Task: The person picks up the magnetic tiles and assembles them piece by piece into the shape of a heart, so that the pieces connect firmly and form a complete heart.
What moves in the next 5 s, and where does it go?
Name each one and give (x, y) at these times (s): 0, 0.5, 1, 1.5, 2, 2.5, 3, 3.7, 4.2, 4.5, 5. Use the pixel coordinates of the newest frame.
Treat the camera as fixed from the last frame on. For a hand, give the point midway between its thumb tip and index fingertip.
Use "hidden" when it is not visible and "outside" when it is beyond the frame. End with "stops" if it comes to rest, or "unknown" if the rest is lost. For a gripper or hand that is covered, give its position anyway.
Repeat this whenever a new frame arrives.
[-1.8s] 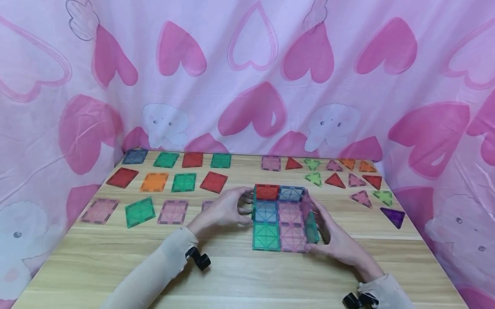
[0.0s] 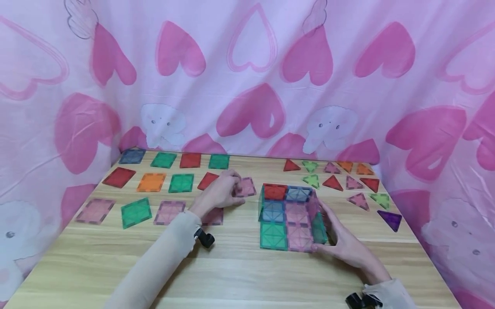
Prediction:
multicolored magnetic tile box: (291, 218) (291, 218) (288, 217) (286, 217) (286, 217) (282, 216) stops
pink square magnetic tile: (244, 187) (243, 189) (244, 217) (254, 228) (256, 227) (250, 223) stops
pink square magnetic tile: (214, 216) (214, 216) (214, 216) (214, 216) (214, 216) (210, 212) (213, 213) (223, 193) (276, 232) (296, 242) (295, 239)
left hand: (242, 199) (245, 191) (246, 215) (256, 223) (256, 223) (209, 216) (208, 214) (220, 196) (271, 235) (290, 244) (290, 240)
right hand: (317, 223) (317, 223) (315, 224) (314, 224) (314, 224) (312, 224) (309, 196) (305, 193) stops

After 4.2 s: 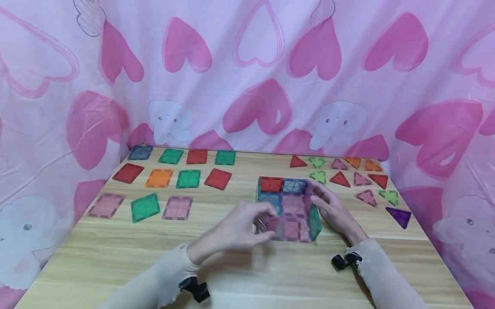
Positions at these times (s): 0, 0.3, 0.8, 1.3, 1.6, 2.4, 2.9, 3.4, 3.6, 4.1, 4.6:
multicolored magnetic tile box: (286, 209) (286, 209) (286, 209) (286, 198) (285, 211) stops
pink square magnetic tile: (282, 228) (303, 238) stops
red square magnetic tile: (218, 179) (218, 179) (218, 179) (218, 179) (218, 179) (221, 180) (220, 185) (230, 186) (233, 201) (233, 236) (268, 243)
left hand: (277, 231) (296, 241) (297, 236) (307, 225) (262, 173) (223, 180) (224, 184) (227, 183) (227, 200) (228, 237) (258, 245)

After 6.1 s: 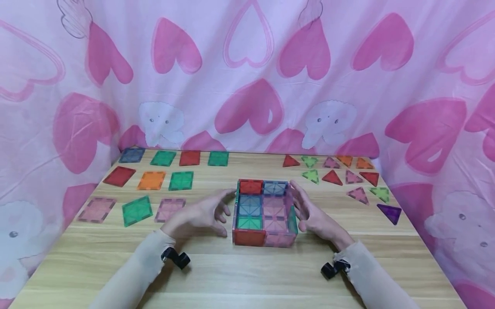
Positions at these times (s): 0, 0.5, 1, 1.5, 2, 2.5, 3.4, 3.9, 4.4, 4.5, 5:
green square magnetic tile: (218, 159) (218, 159) (221, 171) (221, 179) (259, 180) (278, 192) stops
green square magnetic tile: (181, 180) (181, 180) (181, 180) (181, 180) (181, 180) (181, 180) (181, 180) (181, 180) (199, 174) (215, 175) (250, 191)
left hand: (233, 210) (226, 178) (227, 179) (221, 177) (259, 180) (280, 190) (210, 165) (183, 179) (201, 174) (216, 176) (253, 191)
right hand: (297, 201) (297, 211) (294, 215) stops

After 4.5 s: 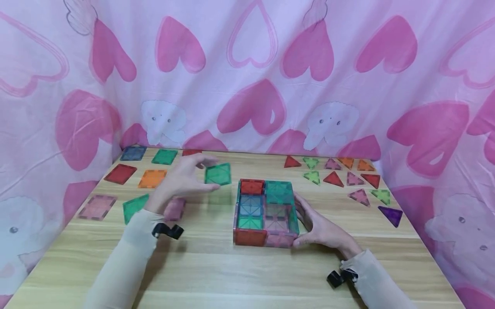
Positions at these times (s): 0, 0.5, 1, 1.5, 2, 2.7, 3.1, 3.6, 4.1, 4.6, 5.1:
green square magnetic tile: (218, 174) (253, 191) stops
red square magnetic tile: (190, 152) (190, 152) (190, 152) (190, 152) (203, 174) (208, 176) (241, 169) (288, 216) (285, 217) stops
left hand: (218, 175) (255, 191) (235, 170) (201, 169) (205, 181) (202, 175) (233, 173) (279, 219) (278, 221) (277, 221) (254, 187)

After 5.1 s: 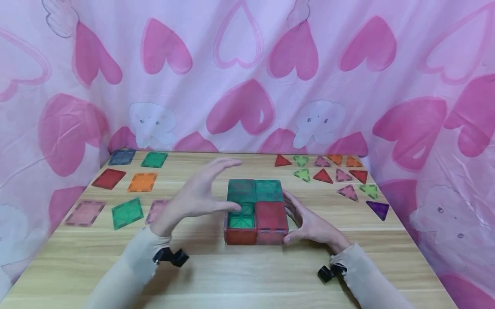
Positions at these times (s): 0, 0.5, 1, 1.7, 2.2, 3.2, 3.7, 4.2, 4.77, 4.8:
multicolored magnetic tile box: (256, 212) (256, 213) (257, 212) (256, 212) (256, 210) (236, 197) (207, 179) (203, 173) stops
pink square magnetic tile: (156, 209) (156, 209) (162, 210) (201, 205) (242, 215) (188, 174) stops
left hand: (242, 186) (180, 196) (163, 213) (203, 210) (243, 220) (218, 203) (192, 186) (187, 182) stops
right hand: (284, 213) (283, 214) (284, 213) (283, 214) (283, 213) (262, 205) (231, 186) (239, 183) (306, 183) (306, 184)

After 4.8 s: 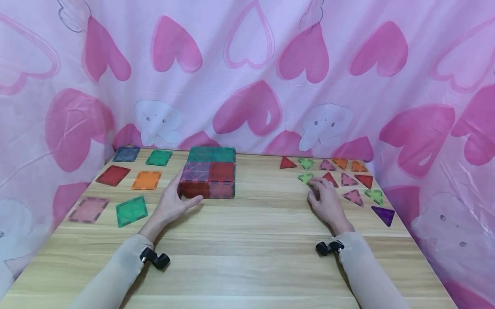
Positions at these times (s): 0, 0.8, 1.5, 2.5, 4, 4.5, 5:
light green triangular magnetic tile: (306, 178) (299, 196) (300, 200) (268, 214) (267, 213) (266, 210) (265, 204)
pink triangular magnetic tile: (353, 197) (353, 197) (353, 197) (353, 197) (335, 200) (310, 204) (282, 200)
left hand: (194, 180) (187, 177) (256, 201) (264, 217) (262, 216) (262, 211) (261, 207)
right hand: (311, 187) (304, 204) (299, 200) (277, 219) (338, 204) (306, 205) (280, 201)

